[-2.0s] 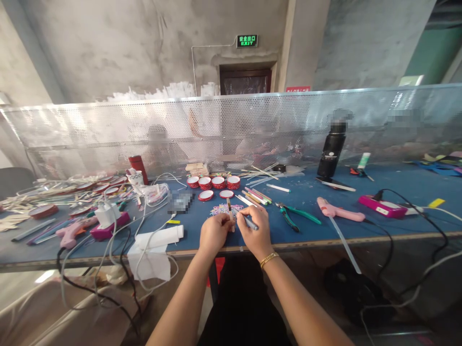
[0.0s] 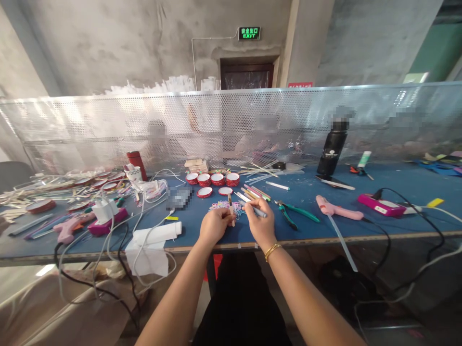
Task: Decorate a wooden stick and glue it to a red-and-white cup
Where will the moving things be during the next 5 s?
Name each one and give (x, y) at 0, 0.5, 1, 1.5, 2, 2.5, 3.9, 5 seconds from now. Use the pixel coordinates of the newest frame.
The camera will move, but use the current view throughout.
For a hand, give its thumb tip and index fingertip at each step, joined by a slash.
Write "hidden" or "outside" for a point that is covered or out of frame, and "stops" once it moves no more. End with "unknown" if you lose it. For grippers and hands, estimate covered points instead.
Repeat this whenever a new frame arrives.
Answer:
right hand: (247, 203)/(247, 208) (245, 205)/(246, 210) (244, 207)/(244, 211) (243, 208)/(243, 214) stops

